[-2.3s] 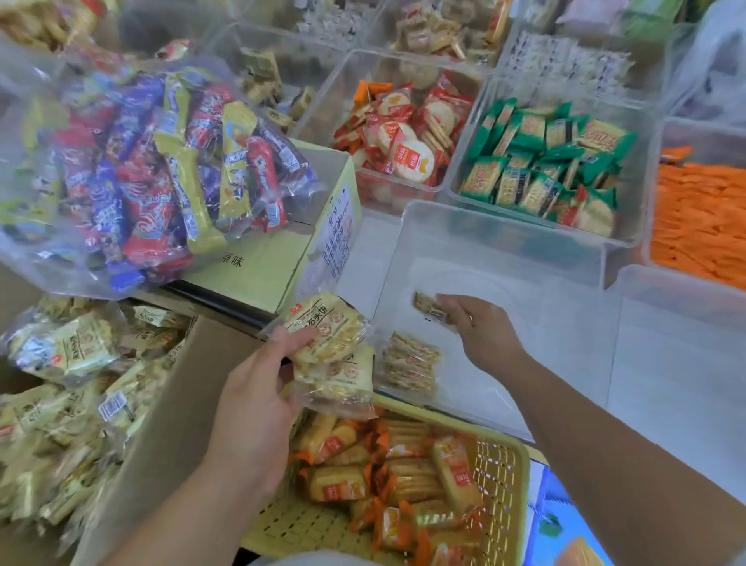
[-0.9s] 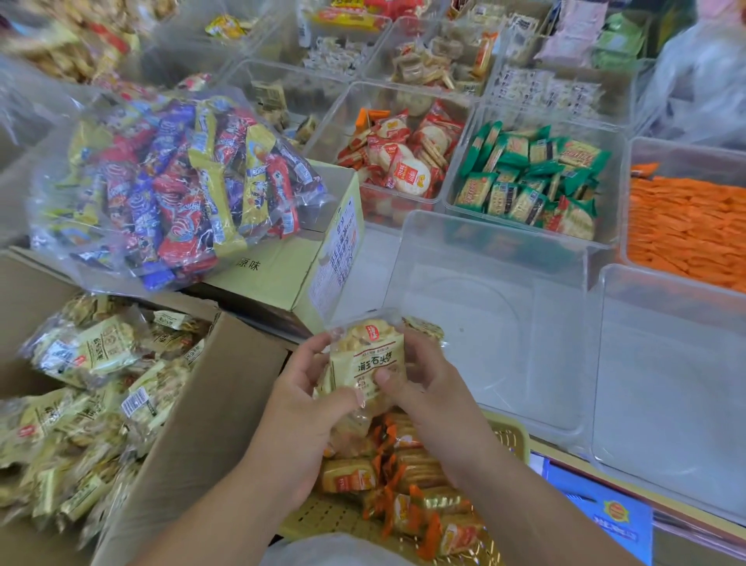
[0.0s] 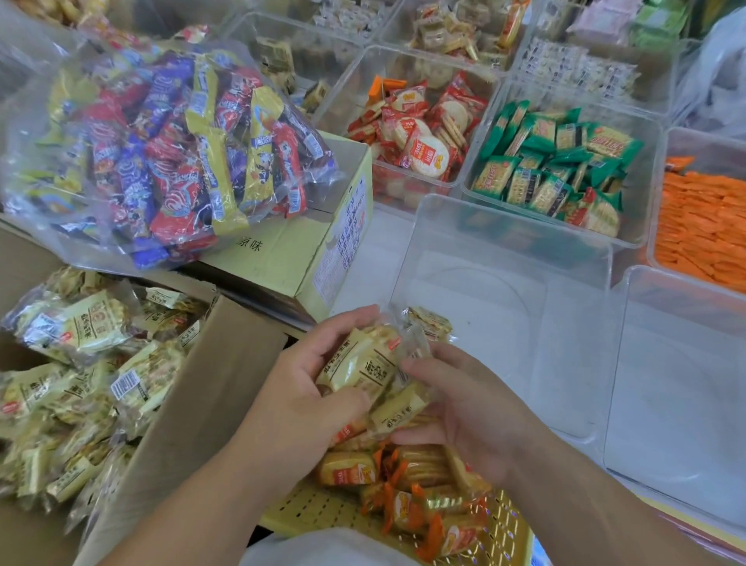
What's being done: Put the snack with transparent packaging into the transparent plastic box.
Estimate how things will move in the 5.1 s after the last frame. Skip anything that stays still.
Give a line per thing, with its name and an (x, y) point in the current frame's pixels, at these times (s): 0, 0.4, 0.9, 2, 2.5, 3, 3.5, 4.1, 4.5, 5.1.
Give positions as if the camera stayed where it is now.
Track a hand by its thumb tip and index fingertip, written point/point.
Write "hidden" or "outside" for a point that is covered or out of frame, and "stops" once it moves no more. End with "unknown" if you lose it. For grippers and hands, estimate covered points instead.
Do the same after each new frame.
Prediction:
clear-wrapped cracker packet: (399, 403) (481, 275) (419, 312) (433, 304) (433, 304) (433, 304) hidden hidden hidden hidden
clear-wrapped cracker packet: (356, 364) (318, 340) (317, 350) (445, 355) (463, 254) (423, 295) (426, 298) stops
left hand: (363, 401)/(380, 314) (316, 354)/(320, 296) (312, 356)/(316, 307) (434, 392)/(445, 341) (402, 352)/(386, 280) (403, 352)/(390, 280) (329, 415)/(336, 362) (43, 473)/(30, 422) (94, 492)/(102, 408) (63, 488)/(84, 402)
right hand: (400, 361)/(389, 353) (508, 265)/(489, 259) (419, 304)/(411, 297) (459, 323)/(434, 329) (476, 259)/(468, 242) (434, 294)/(424, 281) (378, 290)/(390, 264) (54, 491)/(119, 429) (69, 475)/(128, 433) (76, 467)/(131, 436)

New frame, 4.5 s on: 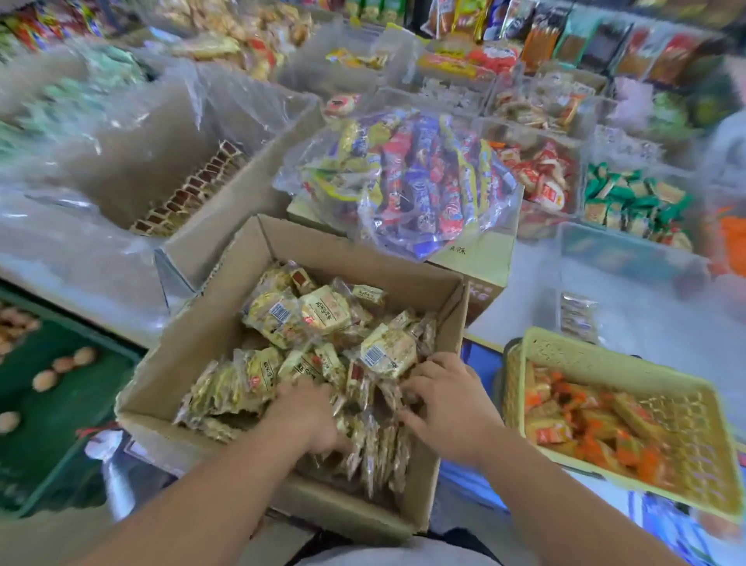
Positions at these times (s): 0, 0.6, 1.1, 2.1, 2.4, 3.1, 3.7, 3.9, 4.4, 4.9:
clear-wrapped cracker packet: hidden hidden hidden hidden hidden (299, 397) (331, 342) (405, 358) (565, 344) (634, 320)
clear-wrapped cracker packet: hidden hidden hidden hidden hidden hidden (291, 308) (355, 312) (512, 309) (587, 283)
left hand: (357, 445)/(324, 384) (327, 444)/(311, 378) (346, 461)/(332, 382) (338, 446)/(327, 383) (335, 450)/(325, 385) (299, 412)/(303, 372) (315, 381)/(318, 328) (397, 398)/(374, 336) (578, 378)/(534, 332) (622, 299)/(596, 292)
right hand: (395, 409)/(398, 389) (397, 403)/(402, 391) (396, 402)/(401, 385) (396, 400)/(399, 386) (397, 401)/(400, 386) (397, 400)/(399, 382) (412, 340)/(393, 328) (444, 349)/(422, 331) (594, 337)/(562, 308) (672, 309)/(636, 277)

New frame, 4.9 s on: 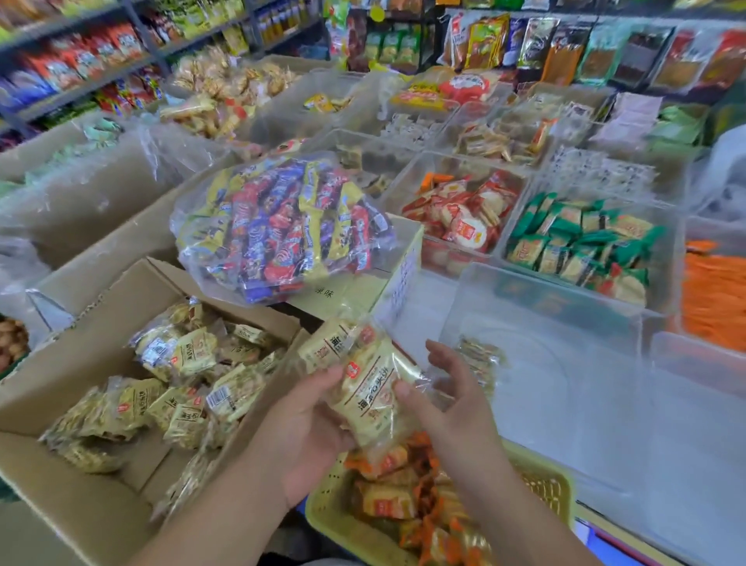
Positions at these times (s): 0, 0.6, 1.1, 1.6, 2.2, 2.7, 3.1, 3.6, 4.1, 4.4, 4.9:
clear-wrapped cracker packet: (373, 391) (461, 365) (525, 323) (480, 335) (470, 337) (471, 331) (474, 331) stops
clear-wrapped cracker packet: (332, 344) (416, 335) (404, 329) (405, 328) (403, 329) (400, 326) (424, 329) (456, 345) (523, 320) (511, 312) (472, 324)
clear-wrapped cracker packet: hidden hidden (432, 364) (432, 364) (432, 364) (430, 363) (436, 382) (439, 399) (425, 367) (421, 365) (418, 367)
left hand: (349, 367)/(371, 353) (431, 353)/(428, 337) (408, 341)/(409, 330) (407, 343)/(408, 331) (407, 343)/(409, 333) (402, 338)/(408, 331) (425, 340)/(430, 337) (448, 351)/(454, 365) (425, 365)/(412, 324) (418, 362)/(405, 323) (420, 367)/(399, 327)
right hand: (398, 384)/(423, 339) (425, 371)/(463, 333) (515, 323)/(521, 307) (487, 329)/(480, 324) (460, 342)/(471, 332) (460, 333)/(481, 316) (444, 351)/(452, 298) (458, 384)/(455, 334) (514, 346)/(517, 324) (516, 314)/(523, 307) (474, 324)/(471, 319)

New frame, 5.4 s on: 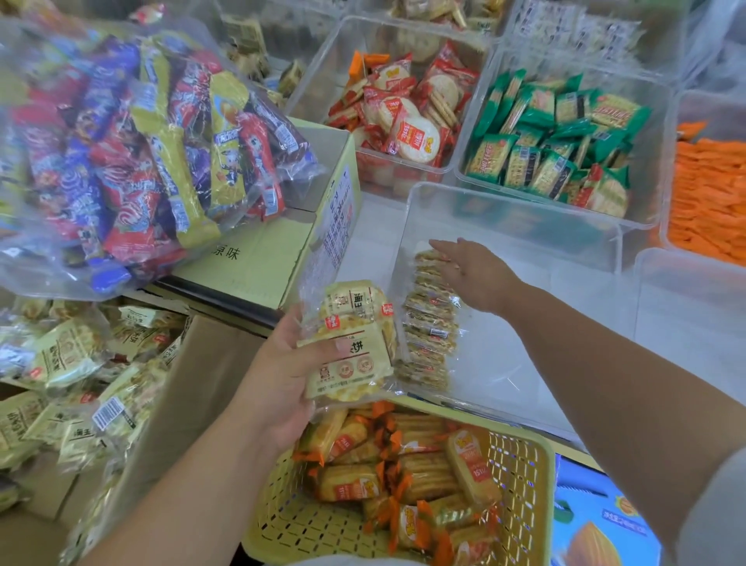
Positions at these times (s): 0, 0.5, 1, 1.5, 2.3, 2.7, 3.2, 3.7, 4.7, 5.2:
clear-wrapped cracker packet: (431, 259) (445, 266) (445, 266) (445, 266) hidden hidden hidden hidden hidden hidden
clear-wrapped cracker packet: (349, 362) (359, 370) (413, 408) (488, 287) (438, 255) (433, 248) (445, 244) stops
clear-wrapped cracker packet: (353, 303) (327, 315) (385, 341) (360, 323) (361, 317) (349, 312) (407, 326) (470, 213) (435, 231) (443, 229)
left hand: (353, 358)/(337, 302) (370, 359)/(340, 310) (401, 357)/(399, 319) (359, 315)/(375, 303) (360, 308)/(361, 296) (319, 293)/(342, 290) (390, 321)/(403, 312) (431, 378)/(379, 296) (424, 373)/(383, 291) (416, 339)/(377, 268)
right hand: (447, 267)/(434, 243) (394, 374)/(386, 338) (409, 375)/(401, 346) (519, 268)/(492, 271) (442, 245)/(431, 242) (428, 252)/(428, 228) (446, 333)/(410, 295) (487, 226)/(481, 211) (439, 225)/(459, 254) (491, 244)/(483, 248)

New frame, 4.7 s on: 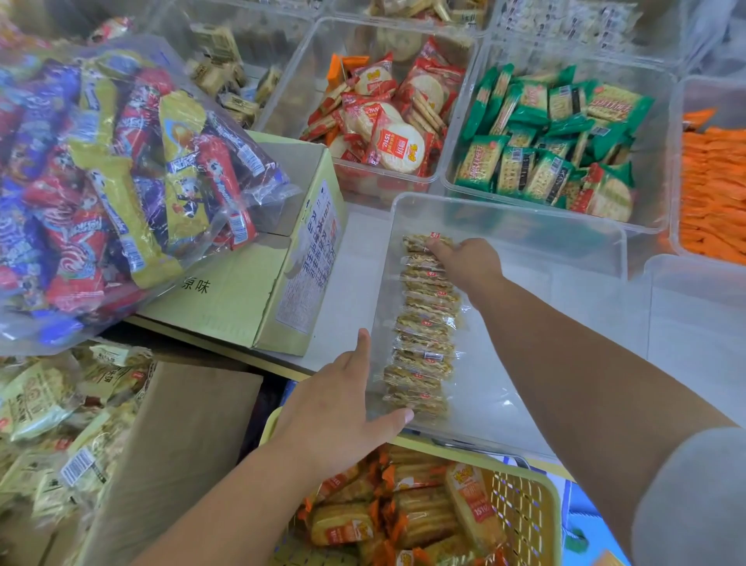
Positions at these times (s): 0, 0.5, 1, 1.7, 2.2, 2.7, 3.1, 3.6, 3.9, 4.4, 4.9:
left hand: (414, 412)/(368, 318) (407, 367)/(363, 289) (413, 375)/(369, 289) (110, 538)/(108, 504) outside outside outside/(20, 468) outside outside outside outside/(126, 554)
right hand: (428, 236)/(452, 267) (485, 257)/(478, 257) (445, 259)/(454, 249) (181, 446)/(197, 394) outside/(78, 514) outside/(94, 511) (29, 561)/(97, 509) (44, 552)/(103, 513) (30, 560)/(96, 513) outside outside/(301, 562)

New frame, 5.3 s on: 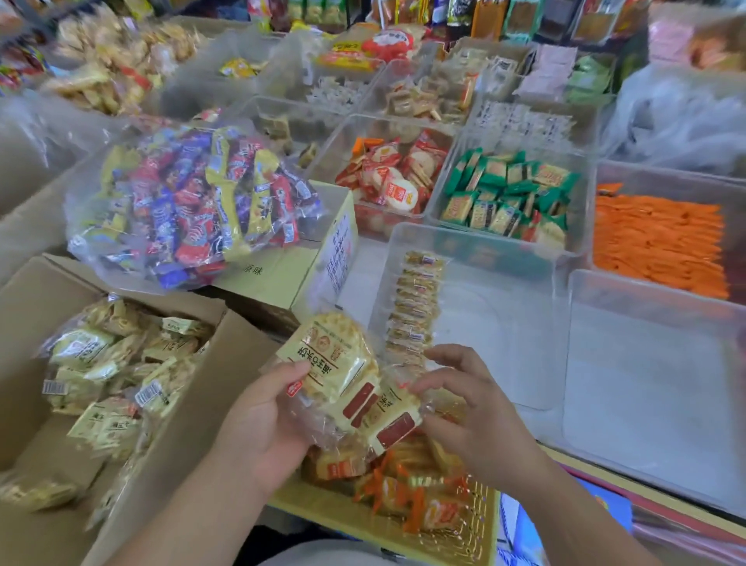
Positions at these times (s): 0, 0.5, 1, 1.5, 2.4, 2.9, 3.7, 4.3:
clear-wrapped cracker packet: (393, 420) (480, 332) (450, 377) (437, 379) hidden hidden (443, 381) (443, 381)
clear-wrapped cracker packet: (326, 356) (332, 335) (338, 346) (340, 353) (371, 346) (388, 354) (445, 373) (439, 370)
clear-wrapped cracker packet: (359, 400) (359, 369) (367, 381) (370, 386) (377, 388) (379, 402) (365, 361) (370, 358)
left hand: (317, 371)/(320, 350) (324, 343)/(329, 328) (332, 354)/(340, 336) (330, 361)/(341, 341) (378, 339)/(375, 341) (384, 371)/(379, 365) (340, 370)/(345, 356) (341, 360)/(348, 350)
right hand: (416, 416)/(407, 393) (492, 333)/(504, 322) (459, 377)/(458, 380) (437, 379)/(426, 377) (343, 412)/(368, 319) (387, 367)/(383, 335) (455, 365)/(447, 361) (444, 364)/(443, 351)

